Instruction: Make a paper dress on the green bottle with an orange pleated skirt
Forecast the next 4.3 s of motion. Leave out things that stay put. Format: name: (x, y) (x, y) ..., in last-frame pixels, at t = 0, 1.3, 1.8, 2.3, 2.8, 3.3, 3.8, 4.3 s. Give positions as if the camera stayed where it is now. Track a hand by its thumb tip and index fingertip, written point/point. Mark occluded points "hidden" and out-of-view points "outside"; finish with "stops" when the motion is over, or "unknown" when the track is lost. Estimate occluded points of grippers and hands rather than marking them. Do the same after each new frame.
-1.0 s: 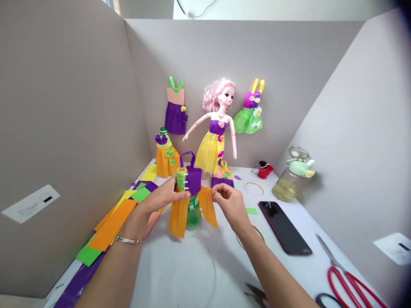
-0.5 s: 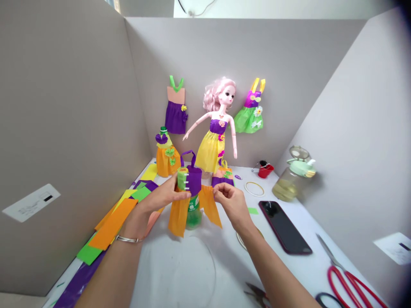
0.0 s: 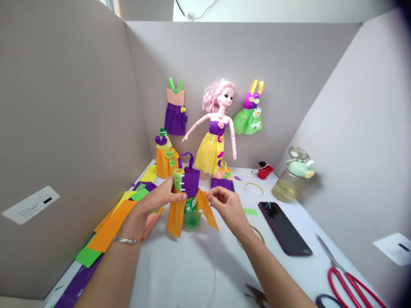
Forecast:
green bottle with purple and green paper bodice: (189, 198) (191, 198) (194, 198) (196, 199) stops
orange pleated paper skirt: (205, 207) (203, 214) (206, 213) (202, 217) (199, 217) (200, 217) (203, 218) (203, 219)
left hand: (189, 197)/(191, 175) (195, 193)/(194, 173) (200, 194)/(197, 171) (201, 196)/(196, 179) (195, 191)/(195, 178) (199, 194)/(191, 178) stops

